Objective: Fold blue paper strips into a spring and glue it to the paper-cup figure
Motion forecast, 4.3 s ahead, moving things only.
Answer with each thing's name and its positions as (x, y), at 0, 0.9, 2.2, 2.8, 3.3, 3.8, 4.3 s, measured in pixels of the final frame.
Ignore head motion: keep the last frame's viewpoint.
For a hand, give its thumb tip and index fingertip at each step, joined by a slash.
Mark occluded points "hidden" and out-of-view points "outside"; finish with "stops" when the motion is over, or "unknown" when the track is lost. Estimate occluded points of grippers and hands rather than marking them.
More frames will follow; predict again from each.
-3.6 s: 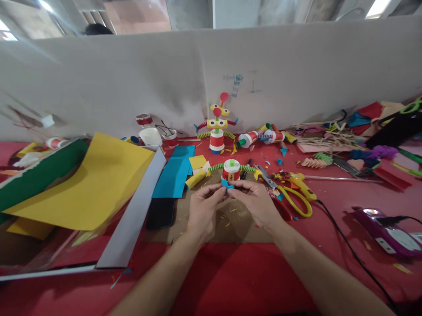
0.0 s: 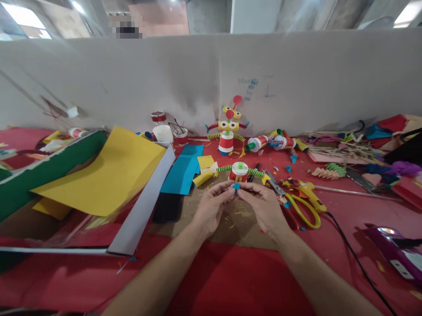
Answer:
small blue folded paper spring: (236, 187) (227, 186) (231, 195) (226, 192) (228, 193) stops
yellow hot glue gun: (307, 190) (307, 190) (307, 190) (308, 187) (294, 218) (275, 225) (272, 226)
left hand: (235, 191)/(233, 182) (229, 186)/(229, 184) (229, 198)/(227, 196) (225, 196)/(225, 190) (229, 197)/(226, 191) (232, 200)/(230, 192) (230, 201)/(231, 189)
right hand: (237, 191)/(236, 184) (236, 194)/(235, 188) (296, 189)/(293, 184) (305, 193)/(309, 193) (285, 223)/(287, 231) (271, 238)/(267, 223) (269, 238)/(266, 223)

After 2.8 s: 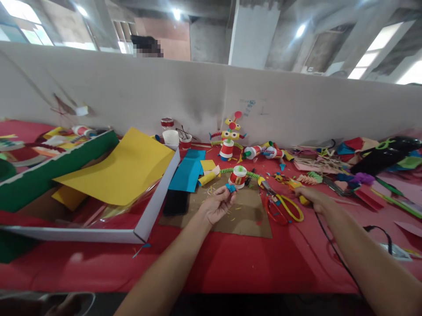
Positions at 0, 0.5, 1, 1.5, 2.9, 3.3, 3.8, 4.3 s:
yellow hot glue gun: (295, 186) (286, 194) (273, 203) (271, 205) (274, 203) (295, 180) (293, 186) (293, 186)
right hand: (292, 192)/(295, 192) (280, 204)/(280, 212) (269, 217)/(266, 209) (267, 218)/(265, 209) (271, 216)/(268, 210) (288, 185)/(291, 191) (253, 191)/(255, 186) (236, 192)/(233, 188)

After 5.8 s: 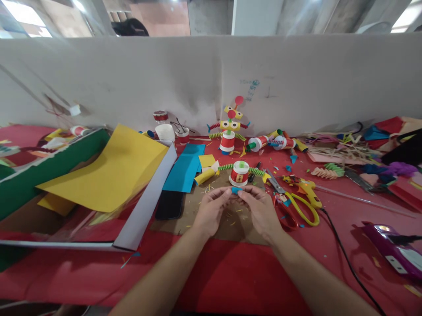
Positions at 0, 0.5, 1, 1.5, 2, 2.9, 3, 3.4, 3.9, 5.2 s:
small blue folded paper spring: (235, 190) (235, 193) (235, 194) (235, 193) (233, 190) (233, 195) (234, 195) (235, 191) (232, 192) (227, 186)
left hand: (233, 191)/(235, 190) (234, 195)/(232, 192) (233, 196)/(231, 192) (233, 193)/(230, 191) (234, 195)/(231, 187) (234, 196)/(232, 192) (234, 196)/(232, 193) (236, 197)/(235, 188) (235, 195)/(233, 189) (224, 188)/(225, 184)

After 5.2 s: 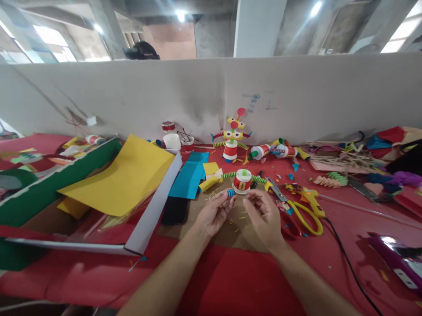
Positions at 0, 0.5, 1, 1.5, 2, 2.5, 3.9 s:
small blue folded paper spring: (231, 193) (226, 192) (229, 193) (225, 190) (223, 189) (225, 189) (227, 192)
yellow hot glue gun: (309, 197) (306, 196) (301, 186) (279, 198) (260, 204) (257, 204) (262, 205)
right hand: (245, 201)/(246, 193) (311, 204)/(315, 208) (292, 197)/(291, 194) (265, 200)/(259, 196) (254, 214)/(250, 215) (252, 215)/(249, 212) (257, 214)/(253, 216)

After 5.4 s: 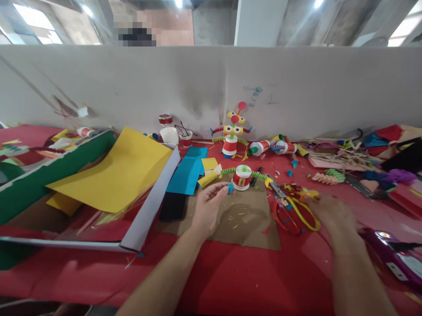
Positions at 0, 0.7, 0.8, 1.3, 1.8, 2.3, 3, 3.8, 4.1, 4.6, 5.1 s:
small blue folded paper spring: (230, 189) (237, 190) (236, 191) (227, 194) (218, 192) (225, 201) hidden hidden hidden hidden hidden
left hand: (229, 187)/(231, 185) (236, 194)/(237, 187) (236, 196)/(236, 188) (227, 197)/(225, 190) (216, 195)/(219, 189) (222, 202)/(228, 198) (222, 206)/(227, 205) (219, 204)/(226, 208) (219, 201)/(226, 205) (221, 201)/(225, 209) (221, 204)/(225, 207)
right hand: (304, 191)/(310, 200) (241, 196)/(239, 188) (240, 195)/(237, 189) (234, 199)/(231, 192) (247, 206)/(243, 208) (250, 220)/(242, 214) (248, 217)/(241, 216) (233, 208)/(227, 202) (230, 206)/(225, 204) (229, 204)/(222, 205) (232, 202)/(224, 203)

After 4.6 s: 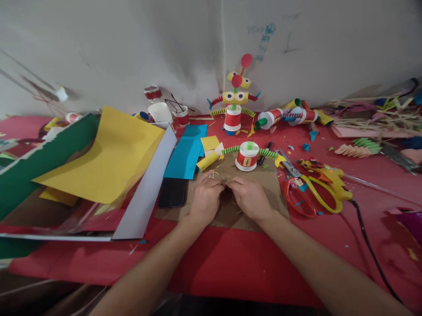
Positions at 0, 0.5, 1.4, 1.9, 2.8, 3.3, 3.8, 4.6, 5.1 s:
small blue folded paper spring: hidden hidden (225, 187) (224, 186) (223, 184) (221, 183) (219, 181) (215, 178) (240, 164)
left hand: (222, 185)/(227, 194) (222, 188)/(227, 191) (221, 187)/(224, 189) (220, 185)/(225, 193) (218, 193)/(219, 175) (224, 192)/(216, 175) (222, 189)/(215, 176) (223, 184)/(213, 171) (241, 169)/(242, 159)
right hand: (232, 188)/(225, 188) (235, 185)/(226, 186) (229, 188)/(222, 187) (229, 185)/(226, 191) (248, 186)/(233, 179) (253, 185)/(239, 177) (245, 184)/(240, 183) (247, 187)/(237, 185) (245, 178)/(247, 170)

